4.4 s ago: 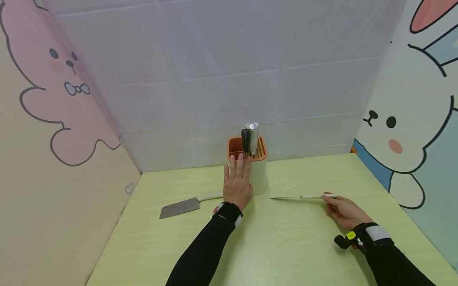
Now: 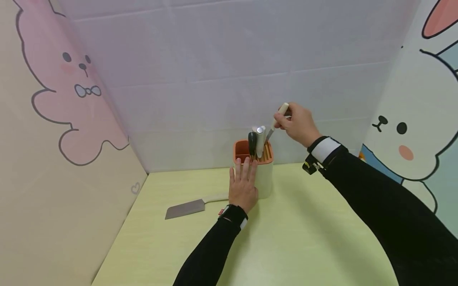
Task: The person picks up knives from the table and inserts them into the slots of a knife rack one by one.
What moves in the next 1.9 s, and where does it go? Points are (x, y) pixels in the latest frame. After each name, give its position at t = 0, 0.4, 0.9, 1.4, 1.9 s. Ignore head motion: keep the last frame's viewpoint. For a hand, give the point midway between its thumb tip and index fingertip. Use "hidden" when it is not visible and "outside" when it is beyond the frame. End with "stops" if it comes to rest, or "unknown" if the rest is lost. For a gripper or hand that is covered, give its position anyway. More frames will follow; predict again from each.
small pointed knife with cream handle: (276, 123) (267, 129) (266, 133) stops
right hand: (275, 115) (266, 122) (264, 130) (264, 135) (265, 136)

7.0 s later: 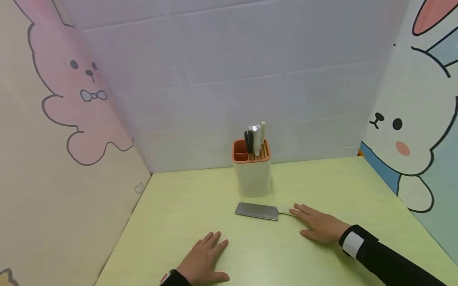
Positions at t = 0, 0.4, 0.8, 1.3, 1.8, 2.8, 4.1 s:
cleaver with cream handle: (273, 212) (288, 214) (292, 215) (292, 216) (292, 216) (292, 215) (295, 212)
left hand: (227, 258) (227, 259) (228, 259) (230, 225) (244, 169) (254, 170) (257, 169)
right hand: (294, 222) (311, 225) (314, 226) (316, 213) (317, 215) (317, 217) (321, 211)

